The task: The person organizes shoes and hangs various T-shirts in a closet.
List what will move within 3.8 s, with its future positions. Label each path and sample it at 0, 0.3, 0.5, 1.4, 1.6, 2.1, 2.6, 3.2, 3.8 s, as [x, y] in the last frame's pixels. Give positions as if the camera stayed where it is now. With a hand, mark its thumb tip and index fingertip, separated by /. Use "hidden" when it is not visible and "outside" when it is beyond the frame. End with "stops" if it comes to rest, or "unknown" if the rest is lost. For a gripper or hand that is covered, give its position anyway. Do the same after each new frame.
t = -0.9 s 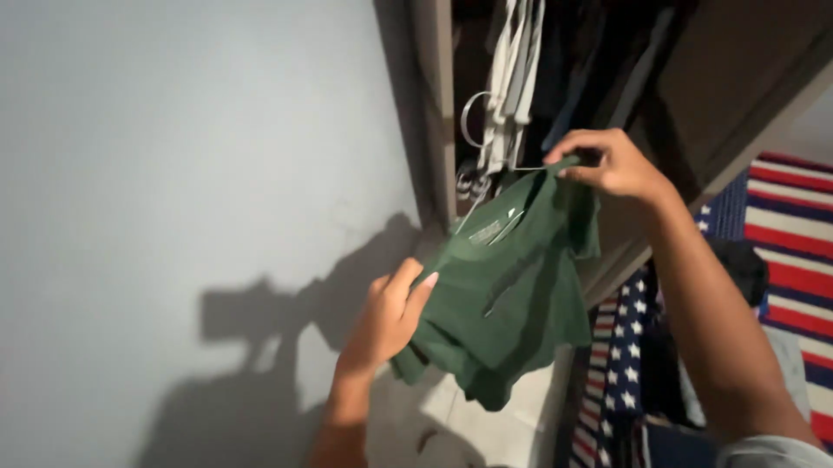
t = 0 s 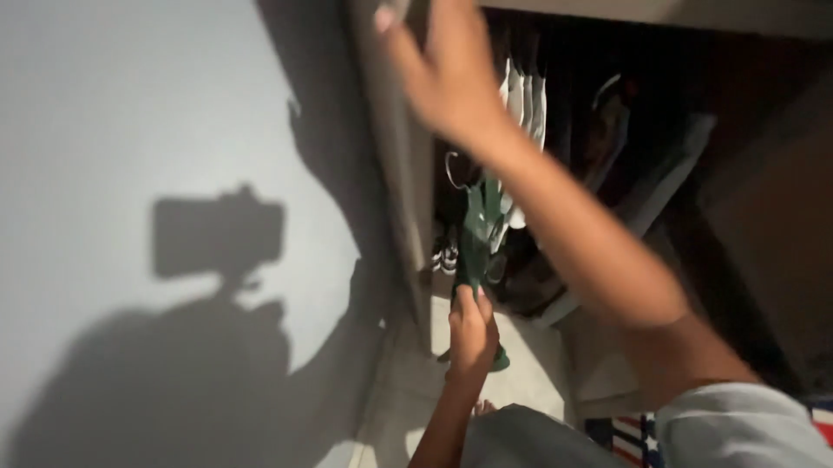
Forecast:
green T-shirt on a hanger: [478, 247] [470, 185] [461, 175] [471, 131] [471, 133] [450, 148] [450, 148] hidden hidden
grey-brown wooden closet door: [394, 149] [332, 79] [300, 76] [325, 43] [313, 36] [311, 68] [311, 68] hidden hidden
left hand: [481, 286]/[475, 287] [472, 186]/[465, 184] [462, 144]/[455, 151] [476, 91]/[464, 89] [473, 88]/[459, 86] [517, 140]/[514, 128] outside unknown
right hand: [383, 20]/outside [303, 173]/[325, 94] [296, 200]/[302, 123] [326, 188]/[303, 149] [340, 179]/[319, 143] [567, 144]/[564, 114] outside unknown

